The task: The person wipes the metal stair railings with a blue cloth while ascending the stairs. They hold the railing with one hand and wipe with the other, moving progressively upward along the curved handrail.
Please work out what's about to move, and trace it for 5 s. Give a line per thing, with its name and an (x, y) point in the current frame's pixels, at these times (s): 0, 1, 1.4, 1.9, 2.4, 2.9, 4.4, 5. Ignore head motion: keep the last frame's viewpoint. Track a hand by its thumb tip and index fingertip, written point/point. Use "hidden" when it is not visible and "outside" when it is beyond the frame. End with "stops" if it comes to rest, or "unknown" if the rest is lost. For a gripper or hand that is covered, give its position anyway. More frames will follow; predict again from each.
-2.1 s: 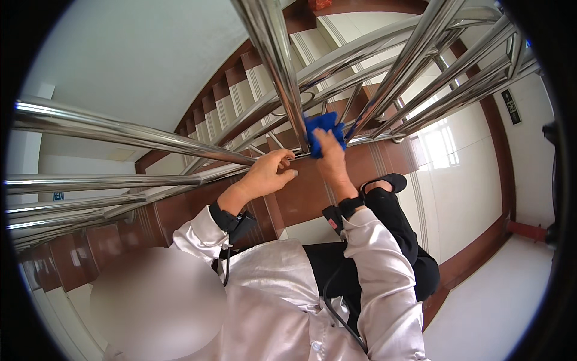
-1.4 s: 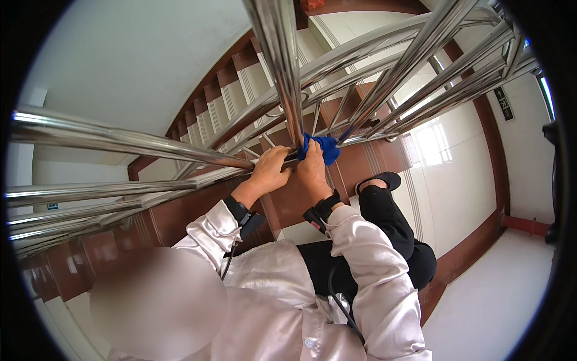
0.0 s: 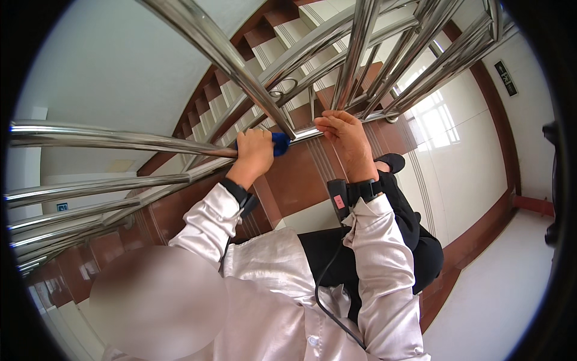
blue cloth: (278, 143) (271, 137) (267, 135) (261, 141) (215, 163) (231, 145) (157, 196) (191, 157)
left hand: (272, 146)/(268, 138) (263, 143)/(261, 141) (276, 142)/(280, 133) (264, 164)/(273, 152) (222, 184)/(228, 172) (228, 150)/(224, 149) (163, 211)/(163, 196) (185, 163)/(190, 161)
right hand: (330, 115)/(324, 113) (328, 117)/(321, 115) (317, 122)/(310, 120) (317, 125)/(311, 125) (319, 125)/(313, 125) (313, 126)/(308, 126) (268, 107)/(269, 97) (171, 141)/(177, 134)

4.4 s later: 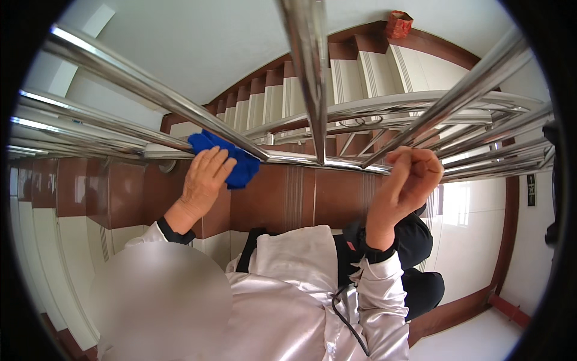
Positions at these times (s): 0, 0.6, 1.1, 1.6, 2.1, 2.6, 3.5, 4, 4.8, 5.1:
blue cloth: (227, 158) (266, 137) (285, 147) (230, 143) (207, 158) (172, 177) (218, 169) (287, 168) (271, 172) (311, 176)
left hand: (225, 175)/(235, 161) (259, 139)/(262, 139) (286, 147)/(283, 148) (237, 153)/(241, 146) (204, 182)/(208, 177) (162, 180)/(160, 171) (217, 166)/(211, 155) (302, 185)/(309, 178) (274, 173)/(279, 166) (310, 174)/(314, 166)
right hand: (404, 153)/(412, 149) (317, 128)/(309, 121) (317, 128)/(306, 128) (317, 131)/(308, 127) (320, 131)/(308, 126) (319, 130)/(306, 126) (310, 132)/(307, 120) (303, 136)/(304, 122) (301, 140)/(309, 121) (342, 149)/(342, 143)

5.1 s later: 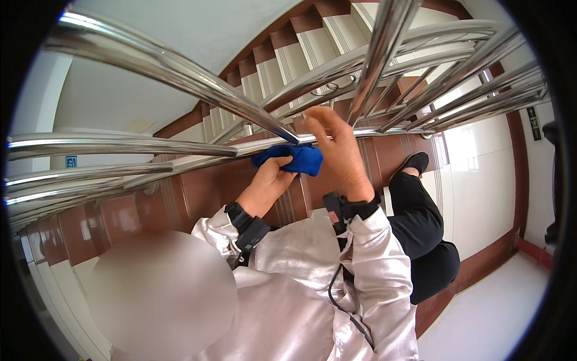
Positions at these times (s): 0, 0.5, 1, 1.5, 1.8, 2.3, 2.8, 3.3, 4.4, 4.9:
blue cloth: (292, 158) (321, 147) (321, 145) (334, 147) (340, 146) (335, 146) (355, 144) (343, 145) (392, 143) (388, 122)
left hand: (290, 155)/(293, 146) (329, 145)/(335, 145) (315, 148)/(317, 139) (338, 145)/(342, 142) (338, 147)/(344, 147) (340, 158)/(342, 156) (333, 153)/(329, 135) (329, 146)/(329, 139) (319, 148)/(322, 138) (321, 145)/(323, 135)
right hand: (309, 122)/(309, 116) (337, 152)/(338, 161) (333, 149)/(332, 151) (347, 146)/(337, 156) (347, 143)/(337, 147) (350, 144)/(339, 139) (372, 141)/(363, 131) (363, 131)/(352, 128) (397, 135)/(394, 133) (382, 125)/(387, 125)

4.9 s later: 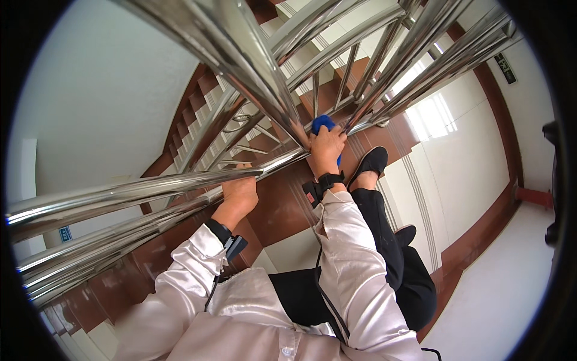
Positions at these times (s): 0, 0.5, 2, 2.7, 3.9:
blue cloth: (325, 129) (297, 141) (307, 101) (293, 49) (240, 54)
left hand: (249, 183)/(248, 173) (248, 185)/(251, 174) (198, 153)/(201, 145) (195, 139)/(199, 152) (198, 136)/(199, 146)
right hand: (318, 135)/(325, 132) (299, 129)/(302, 132) (286, 123)/(356, 77) (280, 11)/outside (203, 9)/outside

